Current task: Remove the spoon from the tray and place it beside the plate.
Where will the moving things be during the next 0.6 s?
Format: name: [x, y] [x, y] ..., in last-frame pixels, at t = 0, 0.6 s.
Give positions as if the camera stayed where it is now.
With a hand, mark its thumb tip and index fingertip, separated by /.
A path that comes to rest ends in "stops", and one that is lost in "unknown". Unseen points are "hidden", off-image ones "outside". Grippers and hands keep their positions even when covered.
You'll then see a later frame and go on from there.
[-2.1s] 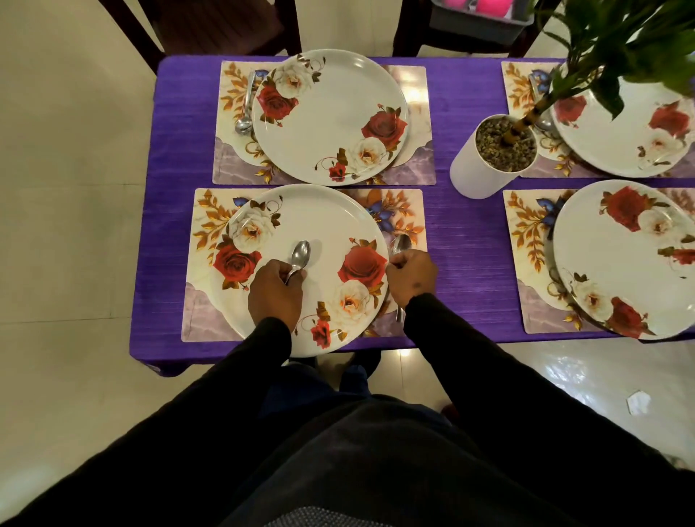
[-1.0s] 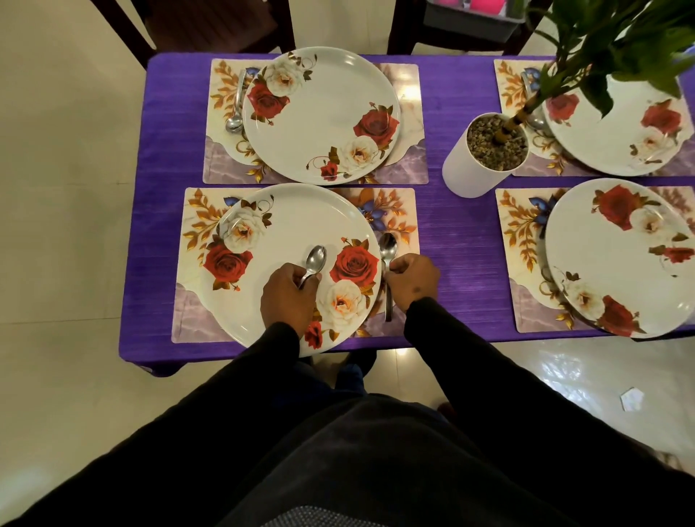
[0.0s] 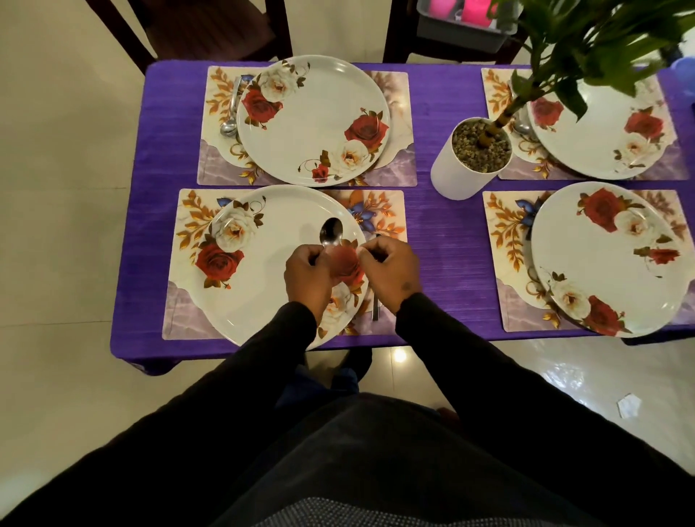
steel spoon: [327, 246] [346, 252]
left hand: [326, 249]/[333, 254] [348, 249]/[356, 246]
right hand: [361, 248]/[357, 252] [347, 264]/[344, 272]

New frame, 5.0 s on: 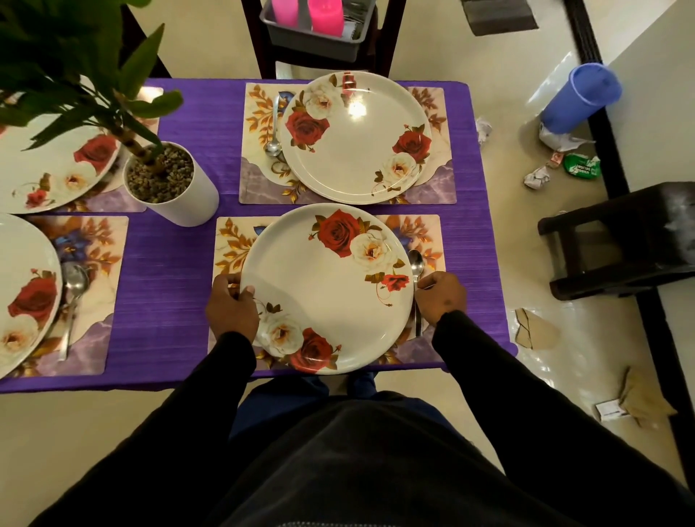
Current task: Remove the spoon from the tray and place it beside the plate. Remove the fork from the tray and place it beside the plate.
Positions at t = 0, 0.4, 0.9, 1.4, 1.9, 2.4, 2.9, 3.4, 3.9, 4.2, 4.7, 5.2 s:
left hand: [247, 287]/[238, 278] [252, 286]/[238, 280] [313, 256]/[304, 255] [412, 239]/[402, 238] [447, 231]/[435, 228] [484, 191]/[485, 195] [534, 37]/[530, 42] outside outside outside outside outside/[340, 6]
right hand: [419, 284]/[420, 285] [424, 275]/[432, 277] [385, 243]/[385, 245] [445, 217]/[448, 220] [445, 215]/[447, 221] [487, 156]/[487, 160] [537, 19]/[541, 23] outside outside outside outside [340, 5]/[345, 4]

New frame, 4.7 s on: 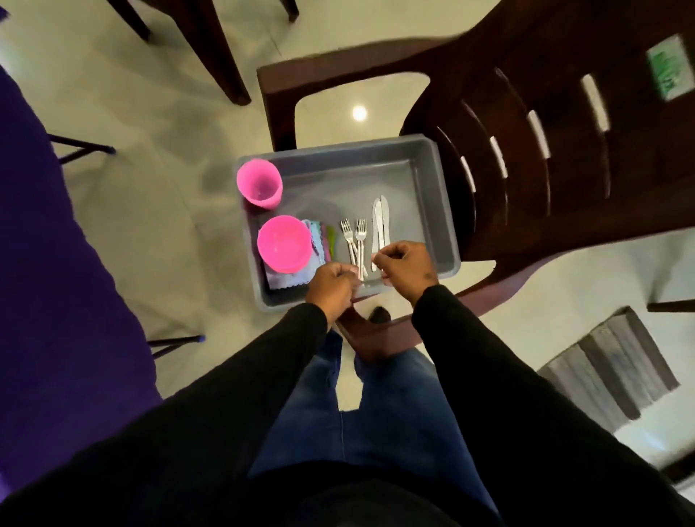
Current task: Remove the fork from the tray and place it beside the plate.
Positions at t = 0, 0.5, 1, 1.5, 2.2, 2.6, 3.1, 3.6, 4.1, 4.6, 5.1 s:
bunch of steel forks: [355, 244] [353, 243] [353, 245] [354, 248] [369, 214] [290, 236] [98, 329] outside outside outside outside
left hand: [355, 272]/[361, 274] [347, 233]/[351, 244] [347, 238]/[354, 243] [348, 246]/[354, 245] [369, 203]/[381, 199] [282, 220]/[293, 211] [30, 338]/[48, 324] outside outside outside outside
right hand: [371, 256]/[374, 262] [350, 245]/[364, 248] [362, 244]/[360, 247] [356, 251]/[358, 258] [373, 215]/[372, 226] [287, 238]/[293, 258] [40, 348]/[57, 367] outside outside outside outside

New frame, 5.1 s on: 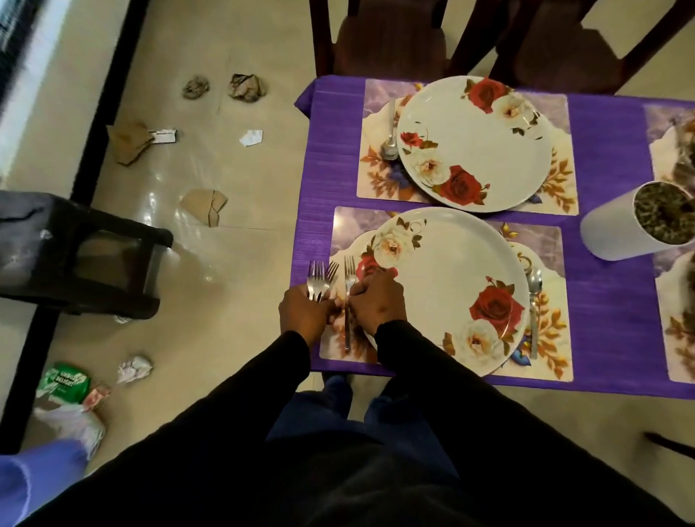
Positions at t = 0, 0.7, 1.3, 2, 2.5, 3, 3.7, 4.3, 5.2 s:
bunch of steel forks: [318, 289] [314, 286] [319, 288] [321, 287] [322, 282] [317, 280] [360, 277] [373, 293] [370, 293]
left hand: [340, 303]/[333, 298] [335, 296]/[325, 296] [338, 296]/[330, 296] [336, 284]/[329, 291] [337, 285]/[324, 283] [335, 286]/[325, 282] [372, 280]/[359, 285] [383, 296]/[364, 296] [380, 295]/[361, 292]
right hand: [354, 293]/[352, 294] [337, 301]/[340, 302] [331, 319]/[343, 279] [334, 322]/[343, 274] [332, 320]/[340, 275] [336, 304]/[338, 293] [488, 295]/[481, 293] [517, 300]/[536, 282] [510, 299]/[528, 281]

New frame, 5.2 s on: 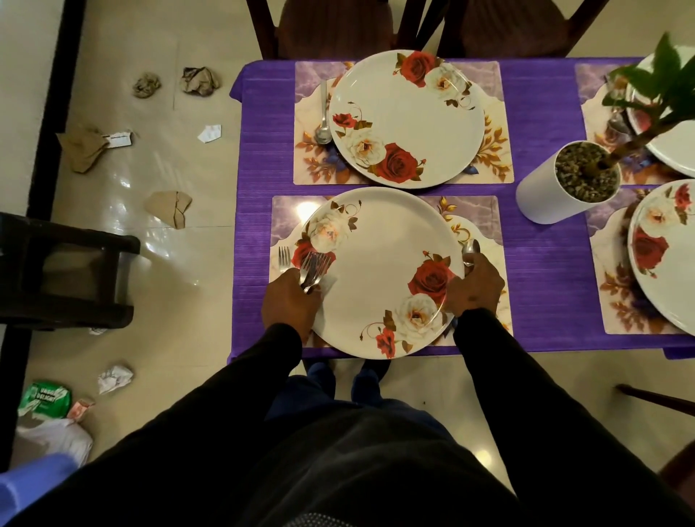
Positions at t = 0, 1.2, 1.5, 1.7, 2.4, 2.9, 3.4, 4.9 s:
white plate with rose pattern: [671, 256] [671, 256] [671, 256] [671, 256] [671, 256] [671, 256] [671, 256] [685, 263]
bunch of steel forks: [312, 279] [370, 289] [379, 298] [377, 295] [486, 295] [587, 276] [593, 268] [636, 266]
steel fork: hidden [388, 272] [395, 285] [393, 283] [536, 275] [619, 272] [614, 271] hidden
left hand: [321, 280]/[304, 278] [381, 279]/[391, 284] [392, 287]/[397, 294] [390, 285]/[395, 289] [501, 285]/[505, 295] [601, 279]/[608, 294] [609, 276]/[610, 285] [653, 274]/[647, 286]
right hand: [449, 271]/[467, 252] [387, 277]/[393, 272] [400, 295]/[397, 298] [397, 296]/[395, 297] [533, 291]/[534, 294] [625, 284]/[617, 287] [622, 285]/[613, 285] [676, 301]/[682, 250]

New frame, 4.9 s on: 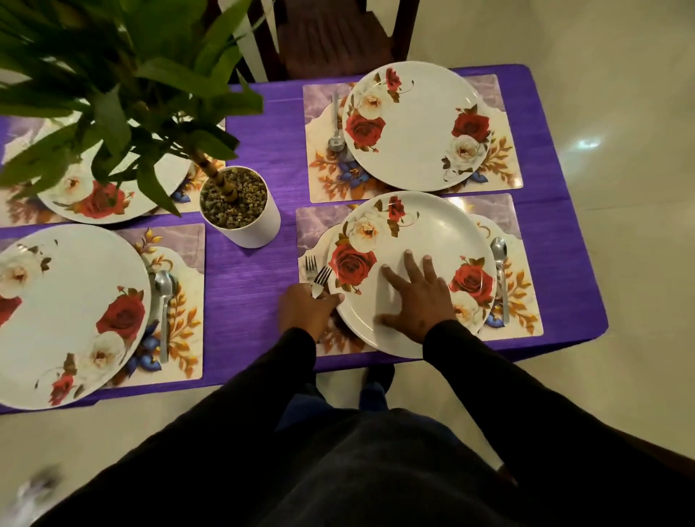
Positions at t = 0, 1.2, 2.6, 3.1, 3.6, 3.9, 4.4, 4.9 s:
bunch of steel forks: [319, 286] [315, 283] [387, 290] [384, 290] [401, 286] [406, 278] [478, 250] [518, 254]
left hand: [342, 293]/[328, 306] [340, 284]/[318, 289] [403, 288]/[393, 296] [396, 283]/[391, 296] [400, 269]/[409, 276] [410, 258]/[413, 257] [480, 228]/[486, 238] [515, 228]/[507, 230]
right hand: [376, 317]/[387, 263] [372, 318]/[380, 267] [499, 257]/[505, 253] [506, 248]/[518, 244] [407, 266]/[406, 271] [421, 278]/[421, 263] [489, 249]/[480, 228] [540, 240]/[526, 230]

